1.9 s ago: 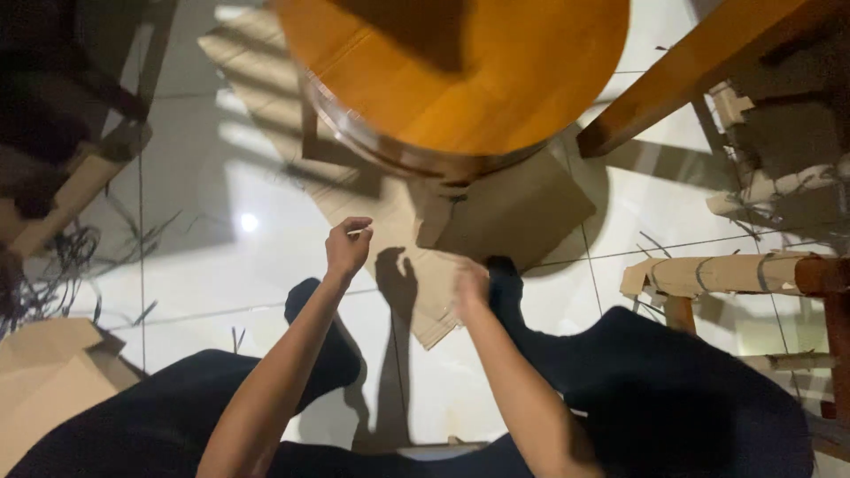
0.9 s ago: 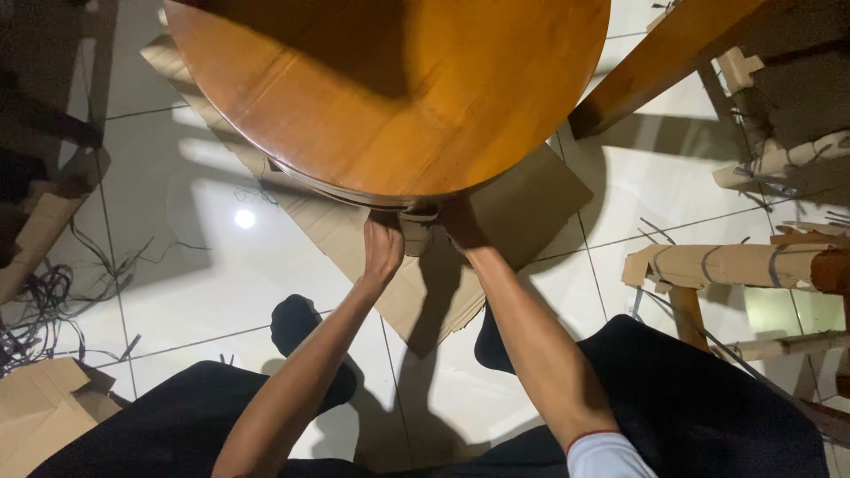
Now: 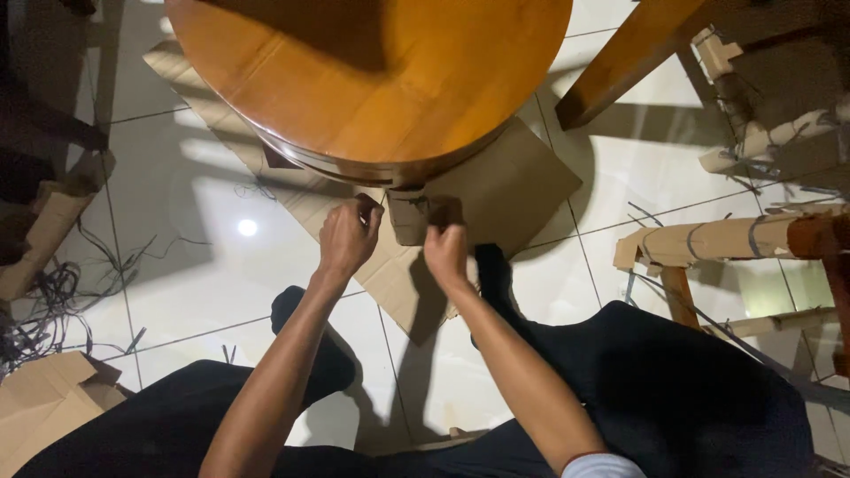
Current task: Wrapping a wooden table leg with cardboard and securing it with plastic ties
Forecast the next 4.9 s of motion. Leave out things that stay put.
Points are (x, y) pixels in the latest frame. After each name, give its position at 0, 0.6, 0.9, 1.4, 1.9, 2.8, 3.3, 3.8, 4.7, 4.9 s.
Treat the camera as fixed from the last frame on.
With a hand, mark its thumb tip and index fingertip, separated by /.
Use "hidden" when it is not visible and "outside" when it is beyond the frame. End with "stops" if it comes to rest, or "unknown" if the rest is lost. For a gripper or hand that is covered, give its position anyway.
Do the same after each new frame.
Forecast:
thin black plastic tie: (382, 202) (381, 211) (386, 226) (393, 230) (396, 226) (414, 230) (413, 217) (422, 214) (409, 227) (408, 227)
left hand: (375, 214)/(377, 216) (371, 232)/(371, 235) (382, 244)/(382, 245) (403, 248)/(400, 249) (391, 234)/(390, 230) (388, 219)/(394, 222) (383, 218)/(389, 222) (405, 226)/(412, 229) stops
right hand: (435, 232)/(435, 243) (419, 239)/(404, 225) (411, 234)/(400, 227) (403, 235)/(389, 225) (408, 238)/(400, 232) (448, 225)/(449, 223) (446, 196)/(433, 195) (443, 191)/(438, 197) (417, 232)/(411, 236) (414, 231)/(412, 234)

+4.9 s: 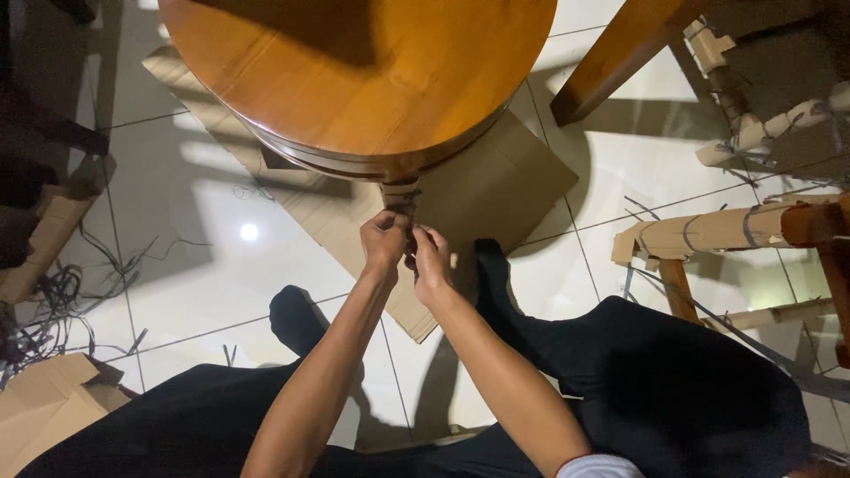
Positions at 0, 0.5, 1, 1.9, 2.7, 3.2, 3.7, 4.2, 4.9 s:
right hand: (412, 227)/(410, 231) (416, 220)/(417, 226) (422, 217)/(415, 226) (419, 218)/(423, 222) (417, 207)/(426, 217) (432, 224)/(435, 228) (429, 204)/(433, 213) (424, 225)/(419, 236) (422, 226)/(419, 226)

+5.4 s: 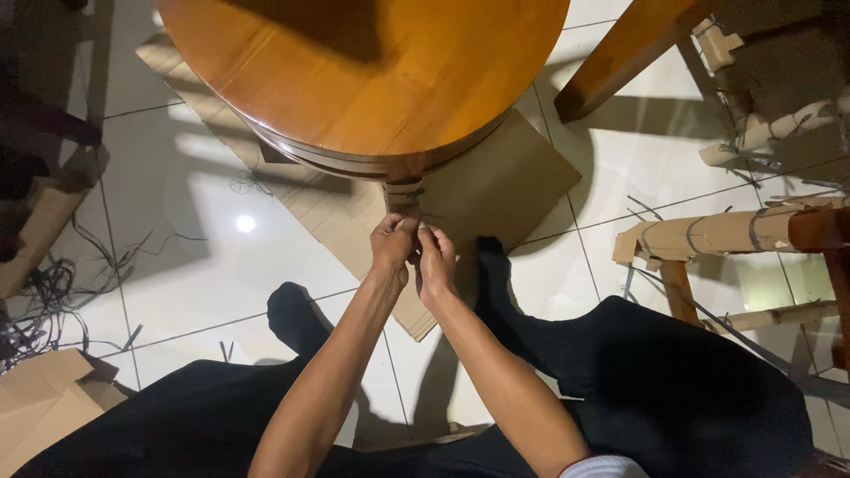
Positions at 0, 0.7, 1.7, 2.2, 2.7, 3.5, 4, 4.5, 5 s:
thin black plastic tie: (416, 219) (415, 218) (414, 218) (416, 216) (416, 214) (412, 200) stops
thin black plastic tie: (125, 348) (125, 348) (125, 348) (125, 348) (125, 348) (125, 348) (139, 349) (148, 350) (185, 335)
left hand: (413, 222)/(413, 223) (415, 225)/(418, 220) (404, 226)/(408, 220) (409, 221)/(410, 220) (408, 219)/(405, 222) (403, 223)/(399, 217) (278, 265)/(261, 259) (208, 329)/(189, 338) (271, 289)/(258, 292)
right hand: (421, 229)/(421, 230) (427, 225)/(426, 232) (424, 218)/(427, 221) (425, 209)/(422, 210) (437, 222)/(430, 216) (439, 219)/(436, 220) (323, 270)/(319, 274) (300, 294)/(294, 302) (305, 282)/(301, 288)

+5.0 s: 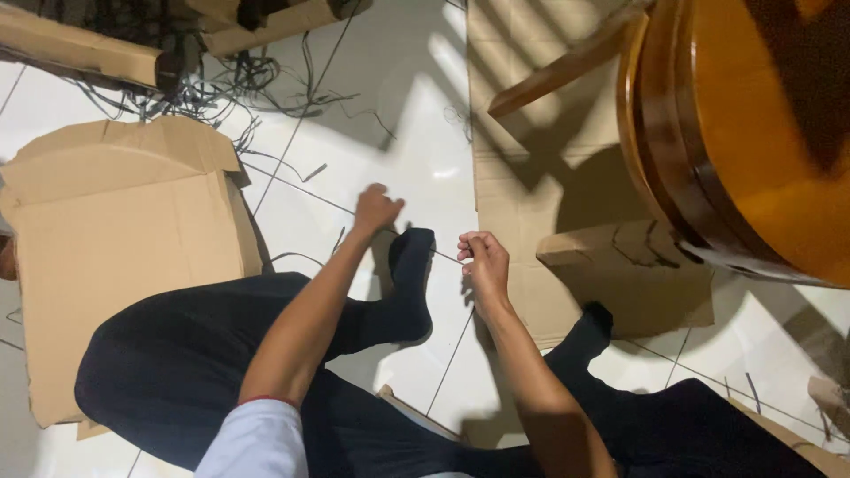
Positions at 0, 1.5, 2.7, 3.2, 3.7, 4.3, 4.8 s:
thin black plastic tie: (303, 179) (303, 179) (400, 192) (426, 185) (471, 187) (556, 245) (560, 260)
left hand: (397, 202)/(380, 193) (397, 208)/(392, 201) (411, 192)/(415, 190) (389, 135)/(397, 135) (427, 125)/(431, 128) (576, 251)/(566, 250) (570, 239)/(562, 241)
right hand: (471, 240)/(462, 241) (451, 242)/(444, 238) (419, 204)/(420, 203) (465, 226)/(460, 224) (529, 248)/(523, 246) (550, 280)/(565, 257) (573, 291)/(566, 289)

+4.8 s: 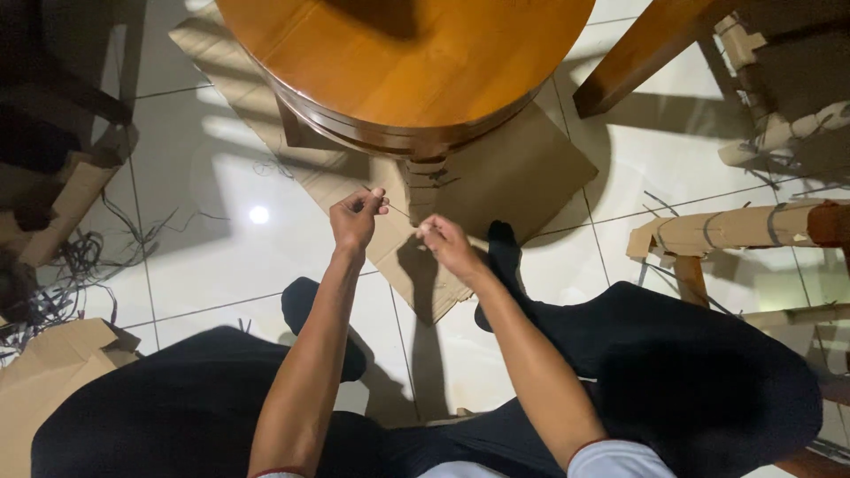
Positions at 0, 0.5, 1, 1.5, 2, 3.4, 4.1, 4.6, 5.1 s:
thin black plastic tie: (400, 212) (505, 194) (474, 193) (439, 192) (399, 191) (406, 207) (409, 208) (410, 212) (417, 212)
left hand: (383, 193)/(383, 198) (369, 192)/(370, 187) (412, 205)/(405, 168) (400, 185)/(401, 187) (393, 199)/(392, 204) (414, 229)/(416, 229) (414, 220)/(410, 222) (404, 217)/(408, 210) (410, 209)/(405, 219)
right hand: (421, 228)/(417, 230) (491, 202)/(490, 204) (436, 174)/(432, 171) (442, 181)/(438, 178) (444, 219)/(428, 216) (420, 215)/(407, 204) (419, 216)/(408, 209) (418, 216)/(414, 213) (428, 219)/(425, 216)

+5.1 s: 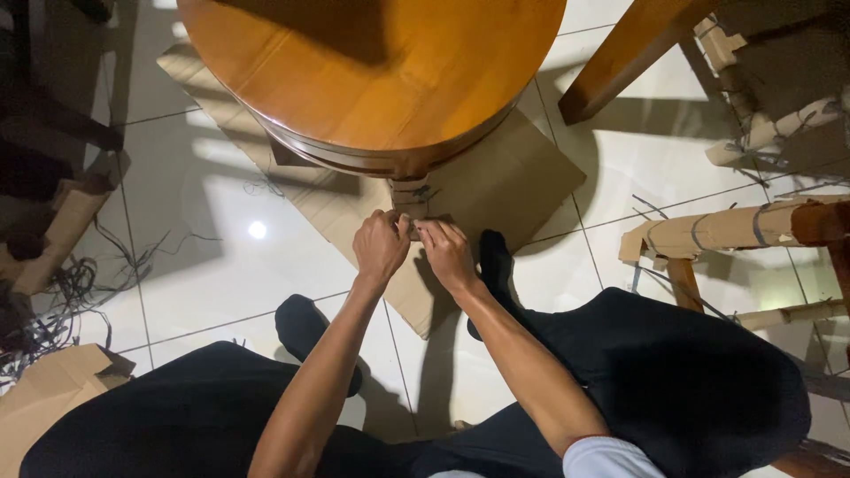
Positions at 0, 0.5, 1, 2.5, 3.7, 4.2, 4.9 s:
left hand: (403, 219)/(398, 229) (408, 223)/(406, 235) (420, 228)/(419, 226) (419, 231)/(423, 233) (414, 228)/(416, 224) stops
right hand: (420, 229)/(418, 226) (420, 234)/(419, 233) (422, 233)/(422, 234) (440, 206)/(441, 209) (427, 220)/(430, 231) stops

